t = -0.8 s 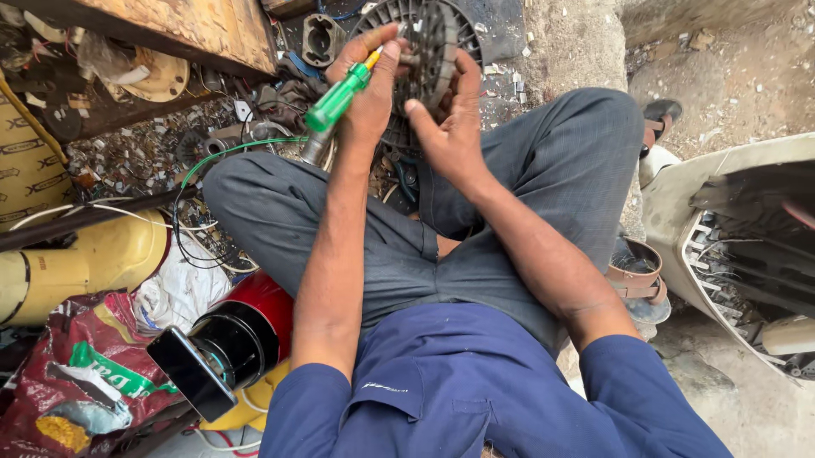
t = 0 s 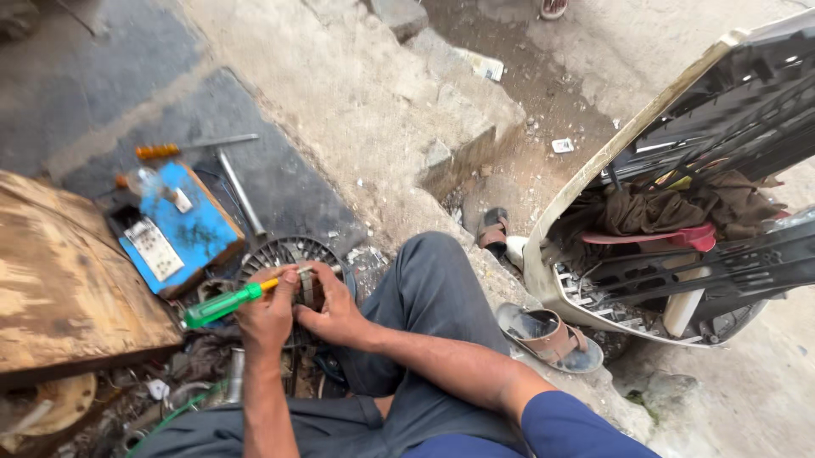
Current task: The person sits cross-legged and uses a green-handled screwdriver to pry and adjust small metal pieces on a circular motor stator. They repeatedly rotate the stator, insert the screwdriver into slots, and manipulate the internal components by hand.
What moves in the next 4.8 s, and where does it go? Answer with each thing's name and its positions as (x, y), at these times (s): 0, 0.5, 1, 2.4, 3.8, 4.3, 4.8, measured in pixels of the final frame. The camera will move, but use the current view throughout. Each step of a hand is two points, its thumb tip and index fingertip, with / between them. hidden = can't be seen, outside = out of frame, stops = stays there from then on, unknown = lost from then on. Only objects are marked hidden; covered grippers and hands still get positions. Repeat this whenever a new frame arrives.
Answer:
green-handled screwdriver: (238, 299) (156, 333) (168, 405) (163, 324) hidden (195, 302) (195, 302)
dark slotted circular motor stator: (306, 288) (289, 282) (303, 281) (307, 275) stops
left hand: (289, 271)/(290, 266) (220, 302)/(226, 296) (202, 347)/(195, 334) (168, 351)/(177, 344) unknown
right hand: (296, 309)/(299, 265) (297, 309)/(304, 266) (340, 283)/(345, 259) (381, 254)/(385, 239) (380, 246)/(383, 234) (333, 220)/(337, 209) (332, 221)/(332, 223)

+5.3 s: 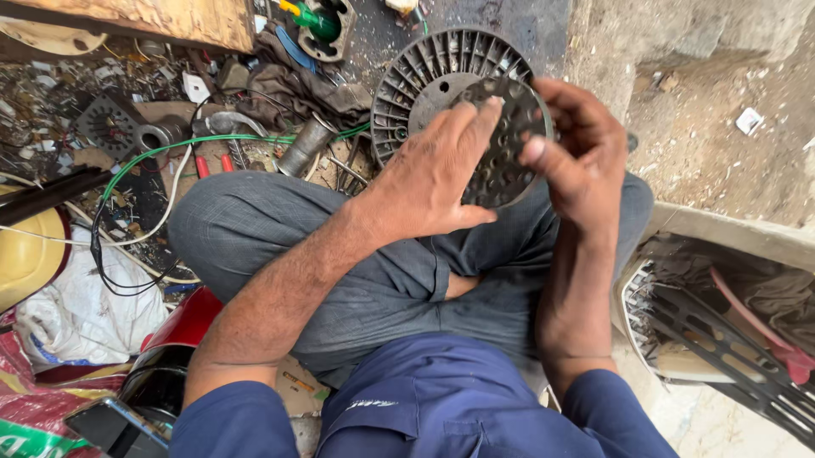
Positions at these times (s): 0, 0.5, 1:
dark slotted circular motor stator: (497, 142) (484, 127) (487, 127)
left hand: (490, 221)/(492, 98) (488, 213)/(505, 112) (490, 209)/(506, 101)
right hand: (529, 143)/(539, 83) (515, 164)/(536, 107) (520, 164)/(530, 111)

